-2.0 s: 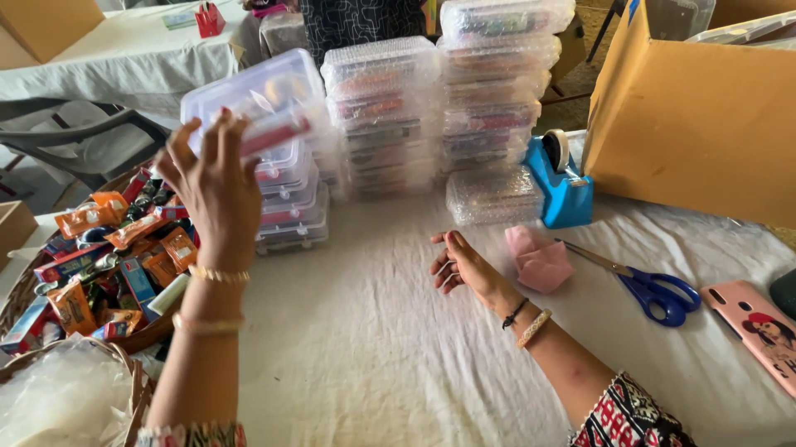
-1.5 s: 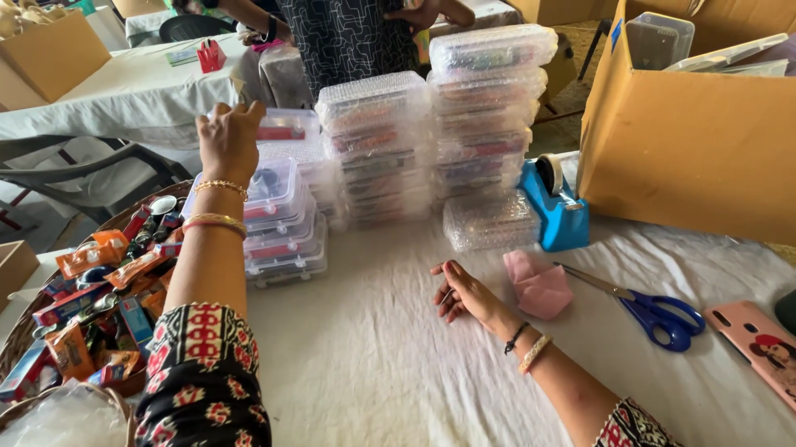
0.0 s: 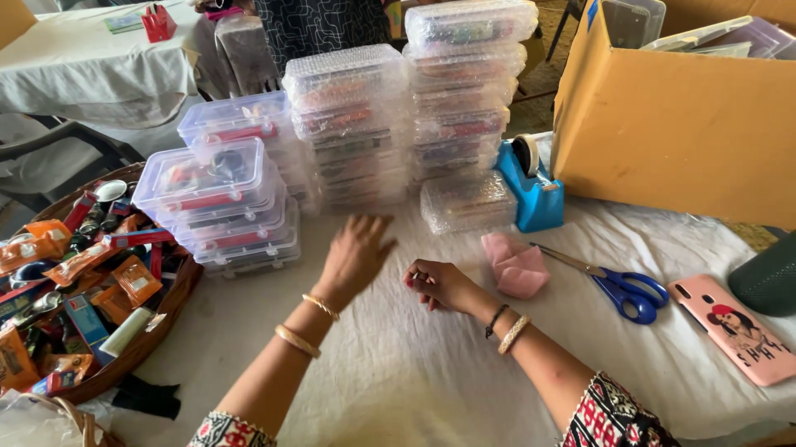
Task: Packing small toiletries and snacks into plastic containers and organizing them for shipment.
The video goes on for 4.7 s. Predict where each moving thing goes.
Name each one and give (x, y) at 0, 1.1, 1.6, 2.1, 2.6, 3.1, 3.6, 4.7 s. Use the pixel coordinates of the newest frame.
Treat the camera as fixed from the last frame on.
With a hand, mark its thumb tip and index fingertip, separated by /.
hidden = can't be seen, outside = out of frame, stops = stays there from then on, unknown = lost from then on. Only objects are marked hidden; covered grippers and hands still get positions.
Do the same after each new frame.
empty clear hinged container: hidden (688, 40) (688, 40) (644, 63) outside (419, 271) (413, 280) (398, 272)
pink cloth: (515, 264) (515, 264) (515, 264) (515, 264) (515, 264) (515, 264) (515, 264) (406, 220)
left hand: (396, 243)/(390, 218) (404, 288)/(389, 252) (407, 289)/(391, 254) (408, 291)/(392, 255) (410, 289)/(394, 255) (369, 252)/(389, 238) (387, 256)/(396, 253) (346, 243)/(369, 247)
right hand: (408, 283)/(409, 284) (591, 87)/(592, 92) (689, 78)/(685, 24) (650, 74)/(656, 64) outside (458, 184)/(475, 167) (479, 209)/(491, 202) (426, 232)/(412, 208)

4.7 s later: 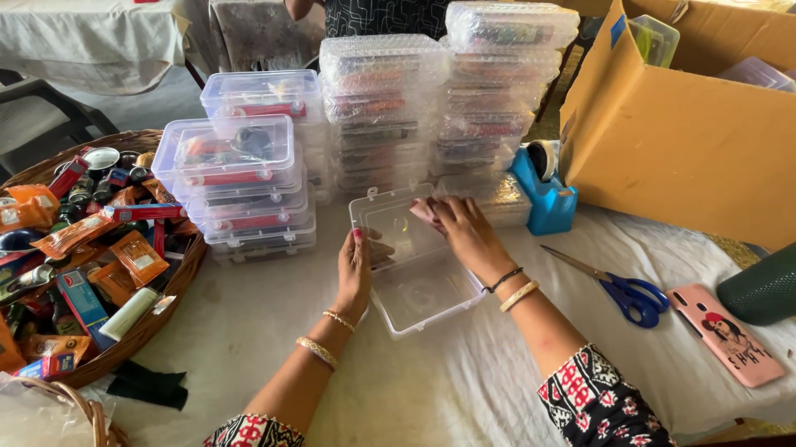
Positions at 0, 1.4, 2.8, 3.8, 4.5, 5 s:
empty clear hinged container: (414, 263) (405, 256) (461, 252) (470, 261) stops
pink cloth: (427, 211) (421, 283) (547, 276) (539, 277) stops
red and blue toothpaste box: (147, 212) (147, 212) (147, 212) (147, 212) (189, 274) (365, 326)
left hand: (358, 231)/(378, 237) (349, 228)/(370, 236) (384, 230)/(382, 226) (146, 235)/(110, 200) (175, 195)/(169, 191) (322, 269)/(322, 259)
right hand: (440, 226)/(429, 200) (436, 280)/(430, 279) (520, 220)/(521, 232) (522, 224)/(527, 248) (522, 222)/(527, 246) (520, 232)/(521, 247)

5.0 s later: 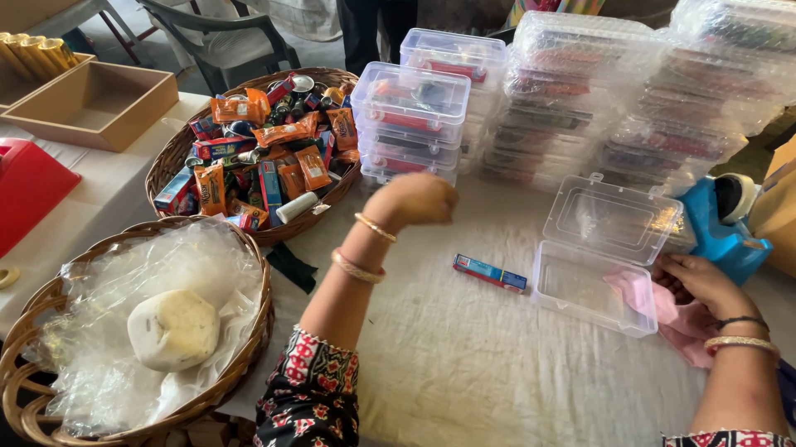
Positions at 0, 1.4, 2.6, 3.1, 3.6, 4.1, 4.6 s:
pink cloth: (665, 313) (714, 258) (478, 287) (446, 326) (447, 324) (474, 274) (566, 313)
orange soap packet: (312, 166) (506, 216) (460, 250) stops
small dark green bottle: hidden hidden hidden hidden hidden (404, 147) (535, 253)
left hand: (447, 223)/(448, 214) (518, 203)/(521, 199) (462, 221)/(464, 220) (299, 145)/(292, 131) (279, 156)/(270, 142) (377, 113)/(384, 94) (547, 255)/(560, 237)
right hand: (658, 258)/(651, 275) (753, 244)/(752, 236) (495, 286)/(494, 286) (460, 317)/(462, 322) (459, 317)/(462, 317) (504, 276)/(491, 286) (555, 238)/(536, 257)

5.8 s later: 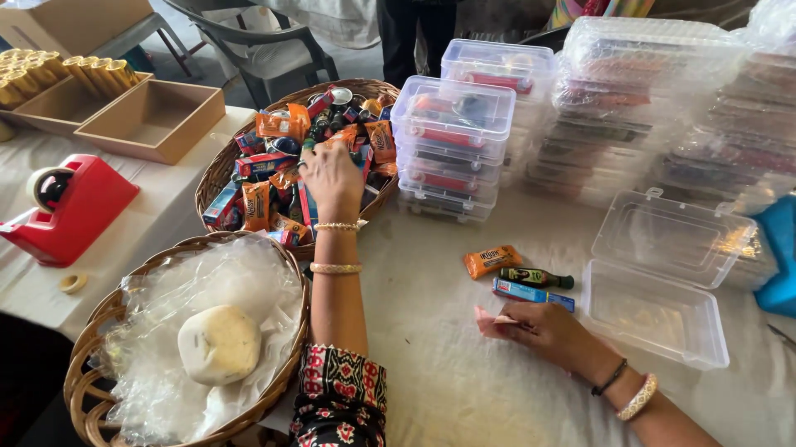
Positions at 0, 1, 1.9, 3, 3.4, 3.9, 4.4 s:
pink cloth: (494, 323) (494, 322) (489, 322) (498, 336) stops
left hand: (340, 161)/(338, 155) (365, 202)/(352, 191) (356, 159)/(353, 153) (261, 163)/(253, 145) (268, 185)/(242, 164) (291, 156)/(290, 142) (289, 146)/(283, 133)
right hand: (500, 330)/(508, 328) (505, 321)/(510, 322) (499, 317)/(508, 325) (501, 352)/(520, 345) (500, 356)/(526, 346) (500, 359)/(523, 351) (500, 356)/(525, 345)

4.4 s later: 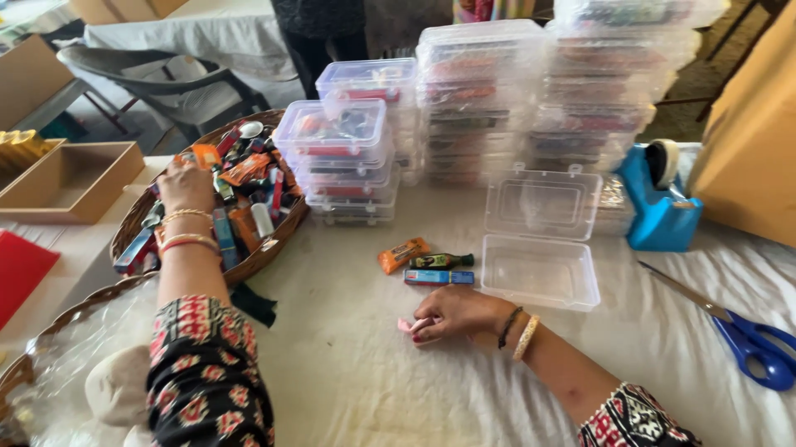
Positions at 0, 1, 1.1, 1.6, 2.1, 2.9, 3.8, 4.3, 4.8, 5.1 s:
empty clear hinged container: (541, 238) (541, 238) (541, 238) (541, 238) (556, 241) (589, 233) stops
pink cloth: (413, 328) (448, 235) (455, 236) (590, 220) hidden hidden hidden hidden (667, 267) (667, 267)
small round silver-lidded jar: hidden (459, 269) (464, 272) (439, 240) (442, 239) stops
white stone: (121, 385) (121, 385) (121, 385) (121, 385) (121, 385) (121, 385) (142, 356) (154, 364) stops
small clear plastic bag: hidden hidden hidden hidden hidden hidden (56, 373) (2, 367) (321, 279) (424, 259)
left hand: (203, 182)/(196, 171) (459, 256)/(466, 246) (464, 257)/(471, 249) (435, 238)/(436, 220) (458, 259)/(458, 237) (88, 402)/(68, 386) (43, 401)/(30, 407) outside (287, 326)/(267, 297) (398, 238)/(395, 243)
right hand: (417, 342)/(442, 327) (462, 226)/(455, 229) (468, 222)/(462, 240) (587, 204)/(598, 214) (500, 280)/(499, 257) (403, 330)/(394, 320) (117, 406)/(109, 338) (123, 382)/(110, 337) (372, 270)/(368, 252) (467, 250)/(461, 245)

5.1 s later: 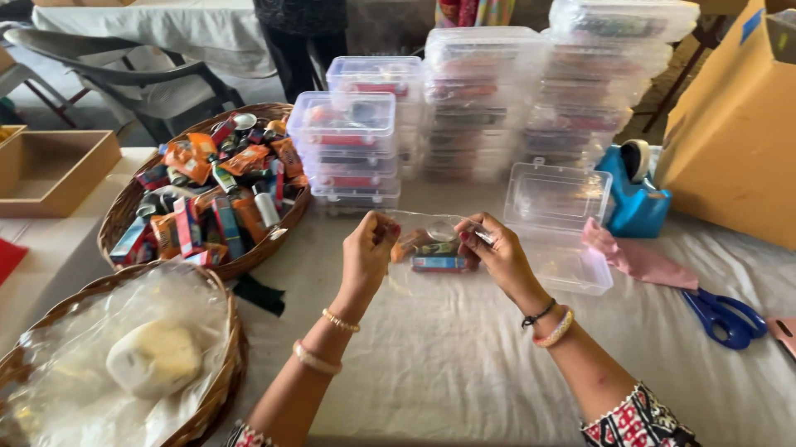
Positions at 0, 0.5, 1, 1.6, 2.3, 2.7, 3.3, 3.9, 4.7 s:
red and blue toothpaste box: (440, 263) (440, 263) (440, 263) (437, 257) (466, 255) (464, 251) (465, 243) (460, 257) (424, 274)
small clear plastic bag: (423, 246) (440, 259) (452, 261) (374, 244) (395, 280) (399, 276) (408, 252) (418, 251) (426, 253)
left hand: (397, 227)/(393, 232) (434, 254)/(428, 234) (445, 274)/(439, 267) (372, 253)/(380, 215) (392, 263)/(387, 240) (414, 275)/(405, 264) (410, 255)/(402, 247) (418, 258)/(408, 251) (420, 254)/(412, 249)
right hand: (463, 236)/(457, 232) (471, 222)/(481, 205) (474, 221)/(481, 227) (459, 259)/(455, 244) (479, 271)/(478, 248) (481, 258)/(477, 244) (484, 227)/(478, 231) (476, 234)/(476, 241) (447, 256)/(435, 258)

